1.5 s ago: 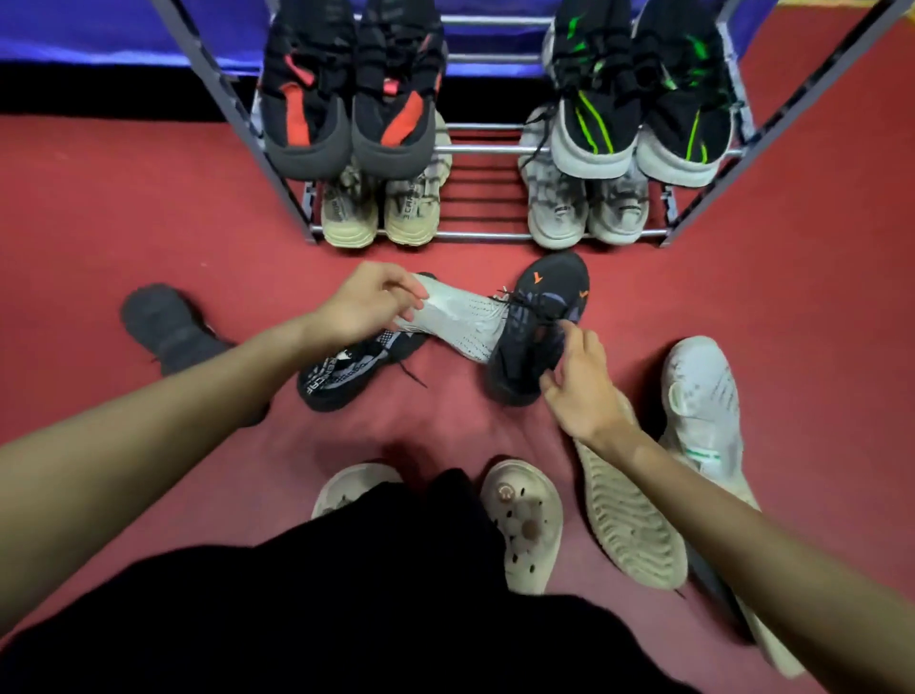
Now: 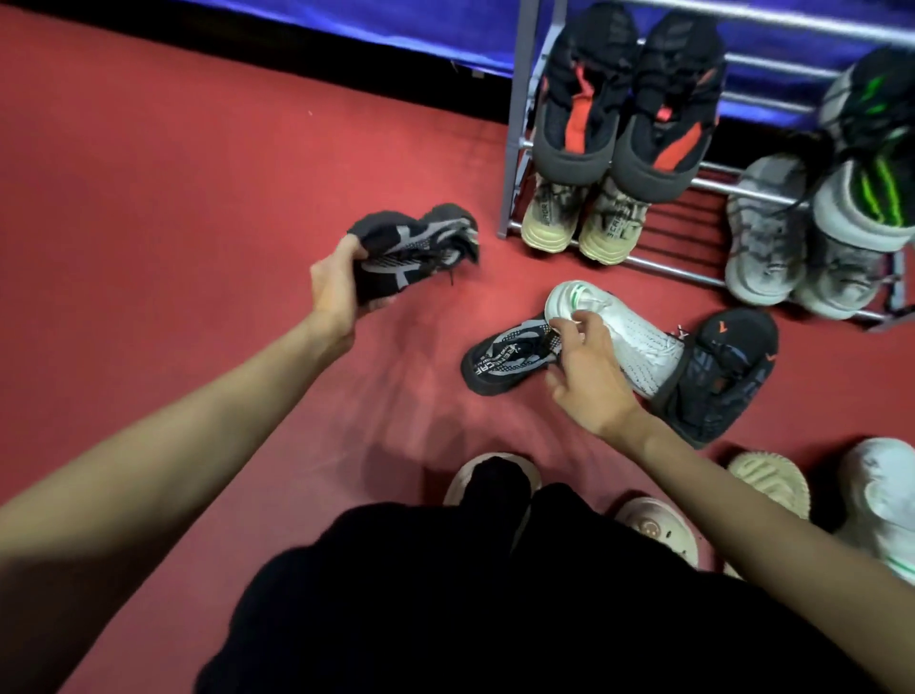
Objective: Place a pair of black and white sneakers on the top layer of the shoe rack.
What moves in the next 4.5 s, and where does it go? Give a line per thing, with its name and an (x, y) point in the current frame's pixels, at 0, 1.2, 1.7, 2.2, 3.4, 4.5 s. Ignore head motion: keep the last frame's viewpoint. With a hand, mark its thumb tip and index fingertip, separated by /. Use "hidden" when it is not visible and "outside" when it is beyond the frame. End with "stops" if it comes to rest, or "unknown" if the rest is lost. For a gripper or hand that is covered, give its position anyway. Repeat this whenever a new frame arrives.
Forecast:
black and white mesh sneaker: (412, 250) (652, 351) (651, 350) (695, 336) outside outside
black and white mesh sneaker: (512, 355) (512, 355) (526, 354) (544, 309) (755, 105) outside
left hand: (366, 247)/(386, 245) (491, 349)/(485, 342) (527, 379)/(488, 364) (556, 302)/(513, 282) (693, 128)/(732, 113) outside
right hand: (556, 372)/(554, 324) (653, 422)/(712, 384) (642, 413)/(692, 392) (676, 390)/(717, 388) outside outside

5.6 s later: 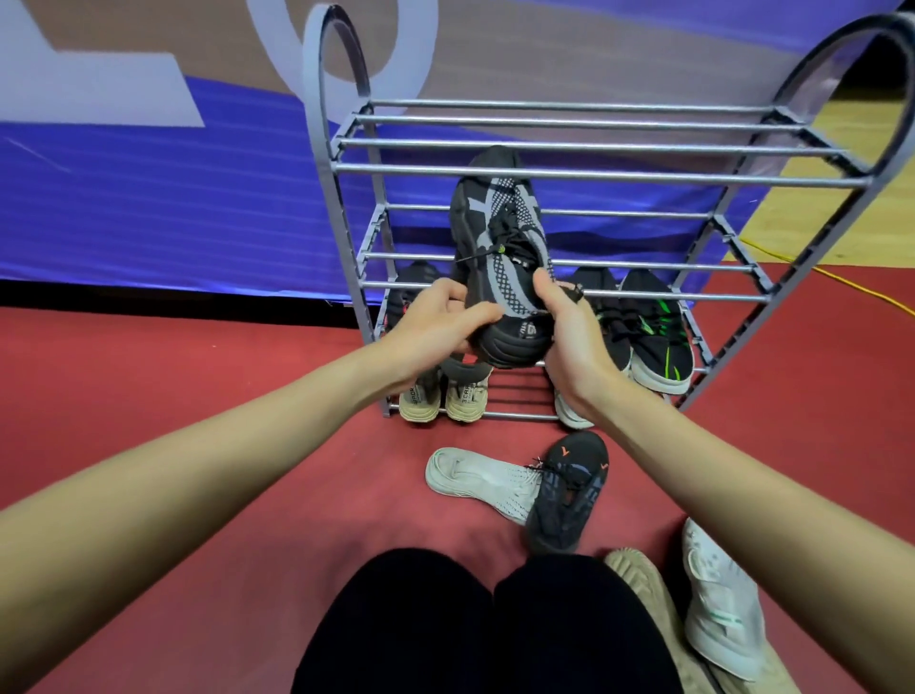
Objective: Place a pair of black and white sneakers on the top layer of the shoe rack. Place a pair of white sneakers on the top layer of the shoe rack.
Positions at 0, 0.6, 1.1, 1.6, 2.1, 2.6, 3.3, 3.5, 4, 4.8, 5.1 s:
black and white mesh sneaker: (500, 255) (416, 258) (418, 235) (418, 242) (416, 240) (408, 246) stops
white sneaker with green heel tab: (485, 481) (485, 481) (485, 481) (485, 481) (485, 481) (485, 481) (485, 481) (485, 481) (493, 482) (492, 510) (496, 527)
white sneaker with green heel tab: (722, 598) (722, 598) (722, 598) (722, 598) (722, 598) (722, 598) (714, 573) (710, 571) (612, 494) (556, 494) (557, 491)
left hand: (507, 308)/(482, 304) (373, 283)/(373, 295) (388, 237)/(393, 250) (382, 245)/(393, 268) (388, 258)/(387, 274) (469, 403)/(481, 399) (606, 502)/(621, 509) (584, 518)/(598, 522) (487, 501)/(487, 462) (484, 543)/(458, 487) (506, 530)/(469, 513)
right hand: (526, 264)/(515, 281) (473, 304)/(485, 246) (466, 299)/(483, 266) (459, 293)/(474, 266) (470, 307)/(482, 258) (593, 438)/(598, 410) (693, 650)/(726, 612) (693, 625)/(711, 612) (610, 580)/(633, 560) (558, 566)/(576, 536) (559, 568)/(578, 538)

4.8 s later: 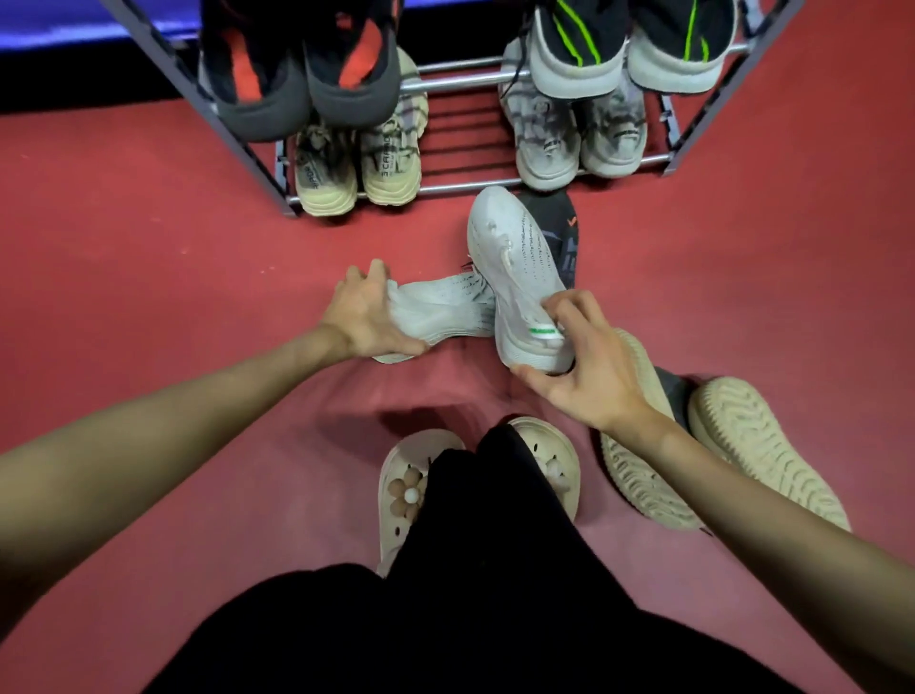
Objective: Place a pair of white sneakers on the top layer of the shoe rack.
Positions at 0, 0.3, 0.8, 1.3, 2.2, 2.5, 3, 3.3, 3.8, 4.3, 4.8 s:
white sneaker with green heel tab: (433, 310) (438, 331) (454, 332) (445, 290) outside outside outside outside outside outside hidden
white sneaker with green heel tab: (519, 279) (520, 276) (534, 278) (580, 267) outside outside outside outside outside outside hidden
left hand: (427, 350)/(388, 289) (447, 333)/(408, 318) (452, 332)/(443, 330) (439, 268)/(388, 275) outside outside outside outside outside outside (529, 275)/(550, 277)
right hand: (516, 365)/(540, 325) (519, 365)/(543, 328) (536, 300)/(570, 325) (618, 260)/(598, 289) outside outside outside outside outside outside (681, 336)/(690, 314)

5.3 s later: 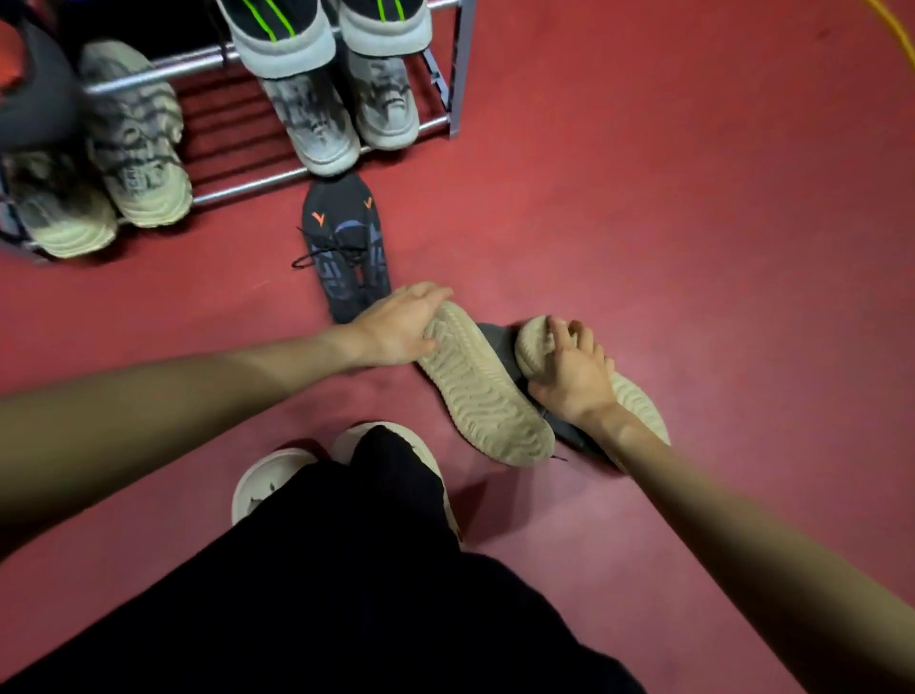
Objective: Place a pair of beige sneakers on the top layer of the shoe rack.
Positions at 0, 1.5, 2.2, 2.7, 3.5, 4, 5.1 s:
beige sneaker: (483, 384) (63, 369) (131, 375) (126, 379) hidden hidden hidden
beige sneaker: (600, 382) (230, 218) (268, 310) (266, 305) outside hidden hidden
left hand: (438, 340)/(449, 285) (62, 426)/(29, 403) (143, 454)/(101, 445) (145, 447)/(127, 458) unknown
right hand: (532, 385)/(553, 322) (91, 221)/(130, 117) (222, 364)/(303, 333) (254, 330)/(283, 335) outside unknown

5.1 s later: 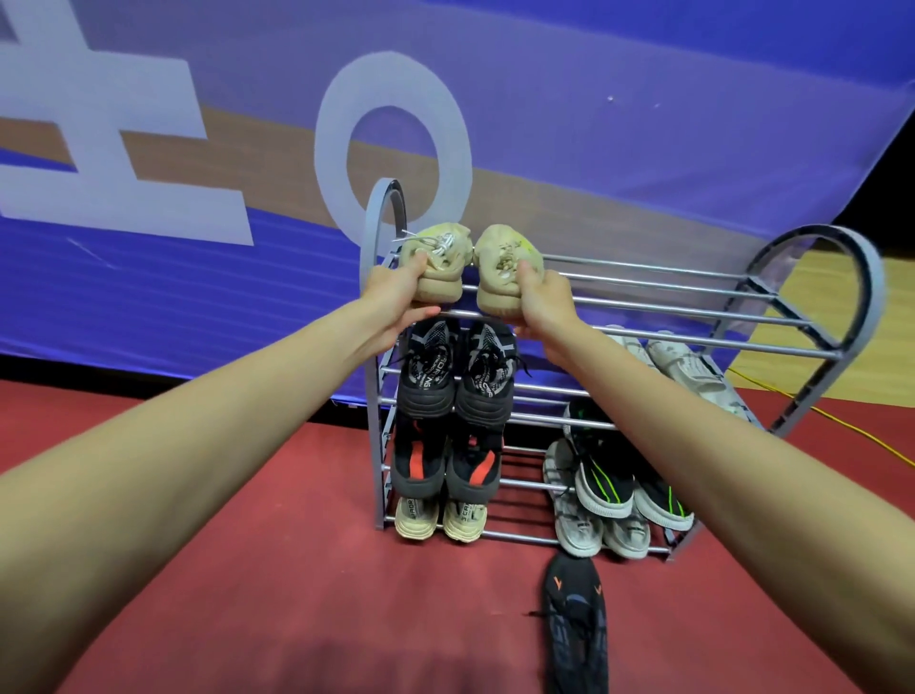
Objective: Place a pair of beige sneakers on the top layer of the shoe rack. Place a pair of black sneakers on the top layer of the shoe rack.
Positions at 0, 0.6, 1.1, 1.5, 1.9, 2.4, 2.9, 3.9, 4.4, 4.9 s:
black sneaker with orange marks: (575, 625) (575, 625) (575, 625) (575, 625) (578, 637) (601, 687) outside outside (580, 660) (686, 628)
black sneaker with orange marks: outside outside outside outside outside outside outside outside (650, 587) (711, 460)
left hand: (429, 254)/(421, 270) (424, 303)/(397, 325) (488, 547)/(493, 536) (535, 663)/(526, 643) (571, 678)/(553, 686) outside outside outside (560, 660)/(554, 655) (636, 654)/(621, 648)
right hand: (524, 261)/(517, 279) (540, 318)/(531, 318) (626, 613)/(616, 595) outside/(623, 688) outside outside outside outside outside outside/(910, 647)

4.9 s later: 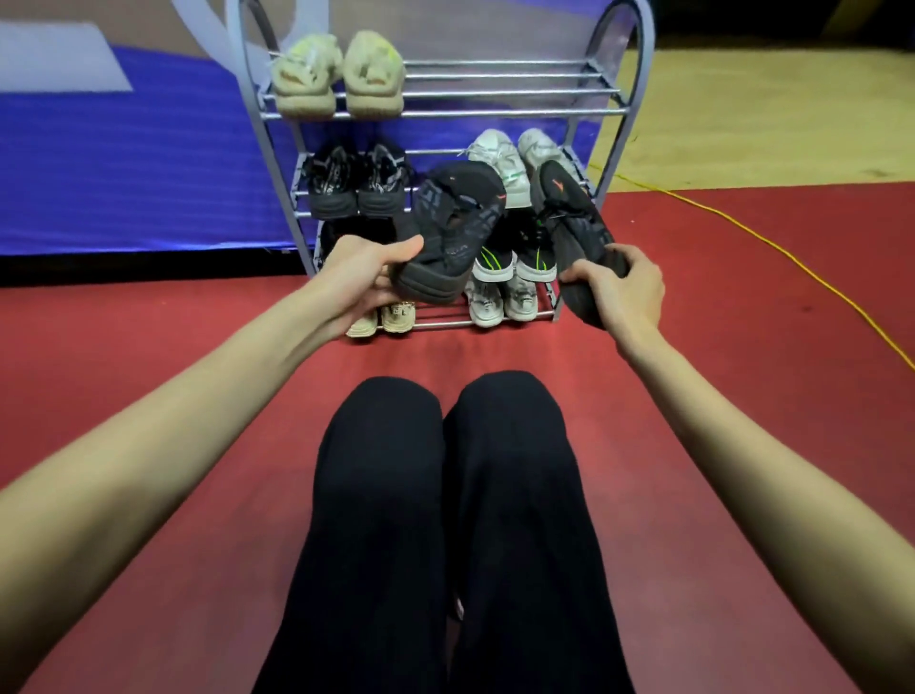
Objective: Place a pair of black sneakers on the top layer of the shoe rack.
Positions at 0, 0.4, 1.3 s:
black sneaker with orange marks: (450, 229) (474, 116) (507, 67)
black sneaker with orange marks: (578, 238) (604, 105) (565, 48)
left hand: (425, 244)/(432, 260) (458, 145)/(464, 171) (512, 72)/(499, 93)
right hand: (561, 265)/(592, 248) (586, 158)/(625, 141) (546, 80)/(585, 80)

